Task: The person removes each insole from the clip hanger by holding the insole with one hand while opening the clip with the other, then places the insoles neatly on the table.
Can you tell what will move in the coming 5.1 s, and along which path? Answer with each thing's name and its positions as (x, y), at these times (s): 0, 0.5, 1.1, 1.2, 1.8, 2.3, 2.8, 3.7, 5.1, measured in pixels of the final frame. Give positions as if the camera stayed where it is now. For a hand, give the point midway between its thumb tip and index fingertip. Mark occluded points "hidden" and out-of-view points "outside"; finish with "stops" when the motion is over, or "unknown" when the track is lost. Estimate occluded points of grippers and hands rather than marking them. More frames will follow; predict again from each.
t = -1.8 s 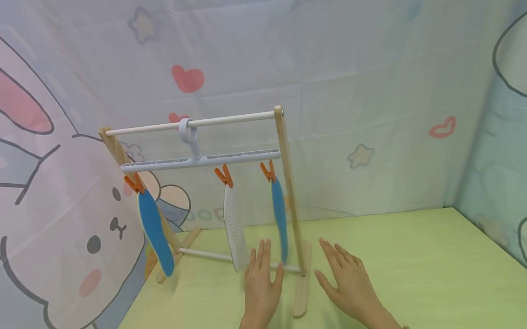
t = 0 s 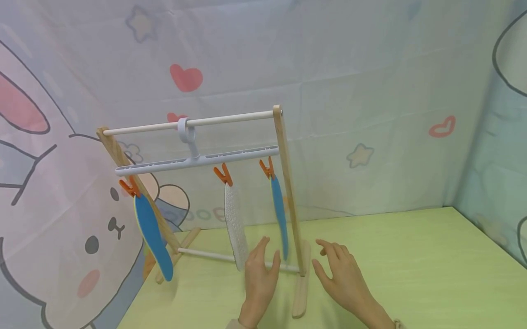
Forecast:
left hand: (271, 240) (272, 235) (272, 236) (272, 236) (278, 237) (279, 237) stops
right hand: (310, 246) (308, 243) (301, 243) (301, 241) (309, 231) (306, 227) (306, 225) (298, 213) (283, 202)

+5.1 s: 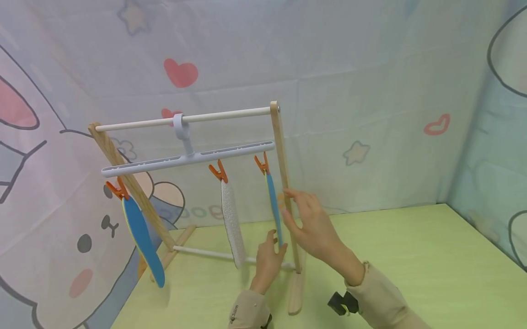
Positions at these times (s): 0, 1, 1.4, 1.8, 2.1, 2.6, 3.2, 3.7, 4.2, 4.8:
blue insole: (274, 208) (275, 207) (274, 207) (274, 207) (274, 209) (274, 208) (275, 209) (276, 211) (274, 211) (279, 238)
left hand: (278, 232) (278, 231) (276, 231) (275, 233) (275, 234) (274, 236) (274, 239) stops
right hand: (280, 198) (278, 195) (275, 195) (273, 195) (271, 195) (268, 194) (265, 192) (262, 190) (258, 188) (255, 186)

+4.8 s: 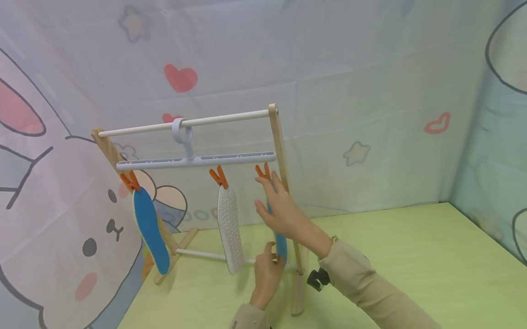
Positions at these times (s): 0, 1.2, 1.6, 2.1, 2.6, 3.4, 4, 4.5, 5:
left hand: (276, 244) (276, 245) (277, 246) (278, 246) (281, 248) (284, 249) stops
right hand: (255, 188) (254, 181) (253, 179) (253, 178) (252, 177) (252, 178) (254, 175) (251, 173) (249, 175)

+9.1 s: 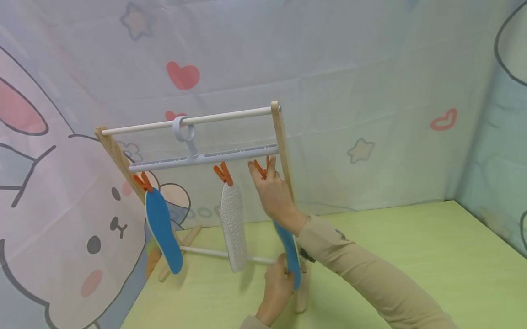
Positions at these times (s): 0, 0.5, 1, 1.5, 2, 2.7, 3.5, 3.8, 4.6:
blue insole: (287, 239) (285, 241) (282, 243) (281, 245) (283, 246) (284, 250) (286, 253) (287, 257) (296, 264)
orange hanger clip: (263, 170) (264, 162) (265, 161) (269, 154) stops
left hand: (287, 257) (285, 259) (283, 261) (283, 264) (285, 266) (286, 272) (291, 276) (292, 278) (297, 284)
right hand: (256, 171) (258, 173) (260, 177) (259, 182) (262, 186) (267, 196) (286, 203) (290, 206) (302, 215)

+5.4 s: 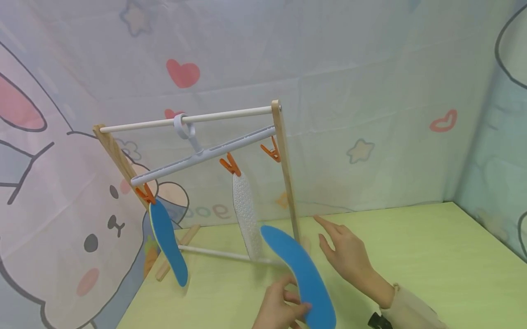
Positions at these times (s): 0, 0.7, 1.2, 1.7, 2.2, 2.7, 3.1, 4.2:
blue insole: (306, 272) (320, 283) (327, 286) (337, 283) (347, 280) (348, 277) (349, 274) (355, 262)
left hand: (305, 289) (318, 305) (323, 310) unknown
right hand: (313, 223) (329, 227) (340, 222) (348, 221) (353, 221) (356, 224) (358, 225) (362, 225)

